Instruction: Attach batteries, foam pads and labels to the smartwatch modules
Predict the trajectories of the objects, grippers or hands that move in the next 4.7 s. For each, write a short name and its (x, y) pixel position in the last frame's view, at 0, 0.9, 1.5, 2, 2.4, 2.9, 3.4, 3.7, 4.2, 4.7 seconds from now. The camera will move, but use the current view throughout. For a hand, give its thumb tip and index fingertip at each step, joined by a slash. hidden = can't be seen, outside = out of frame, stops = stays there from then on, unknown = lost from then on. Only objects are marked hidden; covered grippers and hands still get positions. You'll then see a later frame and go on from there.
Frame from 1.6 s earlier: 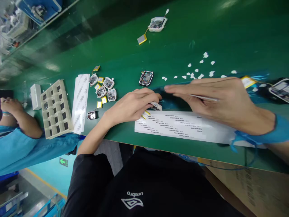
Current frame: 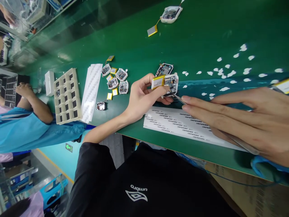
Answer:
metal tweezers: (212, 125) (217, 122) (198, 113) (179, 112) (258, 81) (224, 108) (225, 108) (236, 101) (227, 106) (223, 107)
white smartwatch module with battery: (170, 84) (173, 80) (138, 60) (111, 49) stops
white smartwatch module with battery: (171, 14) (171, 14) (171, 14) (120, 19) (168, 63) (189, 99) (191, 99) stops
left hand: (214, 83)/(201, 88) (215, 81)/(206, 83) (196, 62)/(184, 52) (191, 26)/(185, 18) (235, 57)/(227, 59) (243, 94)/(249, 84) (235, 99)/(249, 90) (238, 96)/(249, 92) (253, 95)/(249, 95) (245, 94)/(238, 91)
right hand: (248, 120)/(234, 104) (245, 121)/(234, 105) (239, 106)/(242, 99) (246, 103)/(232, 98) outside/(288, 78) (252, 93)/(258, 91) (246, 98)/(246, 96) (252, 98)/(253, 97) (263, 89)/(252, 90) (266, 92)/(251, 82)

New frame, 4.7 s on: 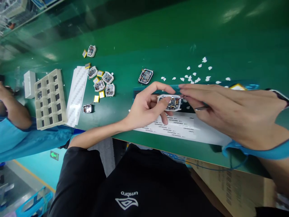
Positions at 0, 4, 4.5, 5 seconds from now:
metal tweezers: (202, 108) hidden (191, 100) (202, 96)
white smartwatch module with battery: (170, 102) (145, 62) (153, 106) (162, 104)
left hand: (217, 97)/(214, 94) (182, 64)/(188, 47) (198, 106)/(197, 108) (191, 100)/(197, 104)

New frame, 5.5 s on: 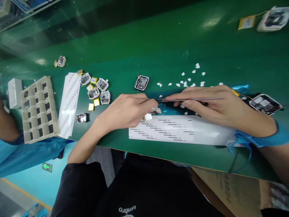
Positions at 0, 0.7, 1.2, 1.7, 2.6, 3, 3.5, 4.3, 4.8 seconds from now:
metal tweezers: (190, 99) (223, 101) (200, 136) (189, 139) (169, 121) (150, 118) (156, 114) (193, 133) (207, 138)
white smartwatch module with battery: (155, 110) (120, 74) (141, 93) (151, 97) (114, 77) outside (93, 44) stops
white smartwatch module with battery: (274, 20) (274, 20) (274, 20) (274, 20) (274, 20) (274, 20) outside (162, 113) (169, 114)
left hand: (188, 108)/(192, 108) (170, 73)/(178, 75) (191, 89)/(178, 94) (194, 94)/(180, 101) (186, 83)/(174, 71) (169, 23)/(162, 16) (242, 36)/(251, 28) (216, 106)/(206, 100) (215, 107)/(210, 106)
right hand: (220, 102)/(205, 100) (239, 98)/(233, 85) (232, 128)/(215, 118) (223, 127)/(205, 115) (217, 113)/(208, 108) (214, 116)/(207, 108) (215, 116)/(206, 109) (213, 114)/(221, 107) (220, 112)/(221, 112)

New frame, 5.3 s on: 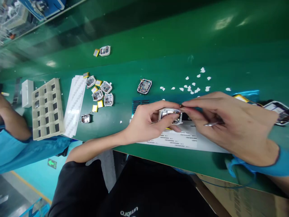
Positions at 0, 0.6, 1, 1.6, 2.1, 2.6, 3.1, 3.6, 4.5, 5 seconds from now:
metal tweezers: (212, 124) (215, 129) (215, 129) (219, 126) (203, 128) (187, 140) (216, 114) (243, 89) (221, 88) (239, 98)
white smartwatch module with battery: (171, 116) (172, 116) (165, 112) (167, 115) (167, 112) (168, 117) (170, 117) (184, 133) (176, 125) (172, 120)
small white adhesive label: hidden hidden hidden hidden hidden hidden hidden hidden (188, 120) (193, 115)
left hand: (224, 116)/(223, 112) (225, 123)/(223, 113) (214, 112)/(217, 107) (219, 116)/(220, 112) (212, 114)/(214, 106) (214, 118)/(211, 116) (217, 121)/(217, 116) (220, 138)/(230, 140) (214, 131)/(221, 135) (228, 127)/(229, 120)
right hand: (224, 106)/(223, 105) (231, 107)/(226, 106) (228, 112)/(219, 114) (234, 106)/(223, 104) (233, 109)/(222, 99) (224, 120)/(217, 106) (215, 117)/(216, 116) outside/(249, 107) (243, 111)/(249, 116) outside/(281, 104)

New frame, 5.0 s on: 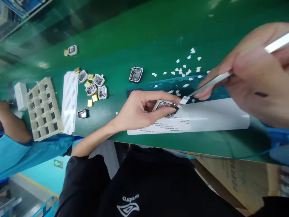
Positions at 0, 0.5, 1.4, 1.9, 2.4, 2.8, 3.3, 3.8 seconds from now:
metal tweezers: (226, 75) (217, 87) (217, 90) (216, 90) (207, 86) (184, 92) (193, 100) (216, 89)
white smartwatch module with battery: (165, 108) (174, 110) (178, 111) (180, 112) (137, 105) (141, 105) (145, 106) (122, 63)
small white adhesive label: (185, 100) (175, 107) (175, 110) hidden hidden hidden hidden hidden
thin black foam strip: hidden hidden hidden hidden hidden (148, 95) (156, 80) (167, 61)
left hand: (220, 108)/(221, 103) (220, 114)/(224, 101) (223, 120)/(228, 105) (215, 111)/(228, 108) (175, 106)/(183, 99) (182, 103)/(189, 102) (183, 105)/(190, 100) (173, 53)/(183, 69)
right hand: (273, 54)/(266, 77) (235, 74)/(233, 91) (236, 79)/(233, 96) (239, 82)/(230, 96) (252, 80)/(219, 86) (213, 94)/(204, 92) (237, 115)/(229, 101) (250, 89)/(238, 76)

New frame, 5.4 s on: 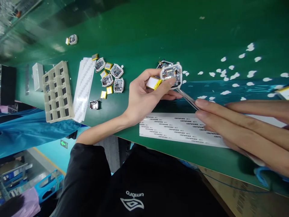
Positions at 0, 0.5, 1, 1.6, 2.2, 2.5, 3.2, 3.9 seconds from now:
metal tweezers: hidden hidden (181, 109) (202, 86) (210, 118) (233, 129) (217, 135) hidden
white smartwatch module with battery: (172, 76) (150, 70) (99, 20) stops
white smartwatch module with battery: outside outside outside (163, 18) (184, 103) (191, 106) (182, 101) hidden
left hand: (214, 79)/(210, 76) (215, 77)/(206, 67) (210, 0)/outside (263, 16)/(249, 14) (240, 105)/(253, 95) (248, 110)/(260, 99) (239, 99)/(249, 96) (216, 87)/(206, 73)

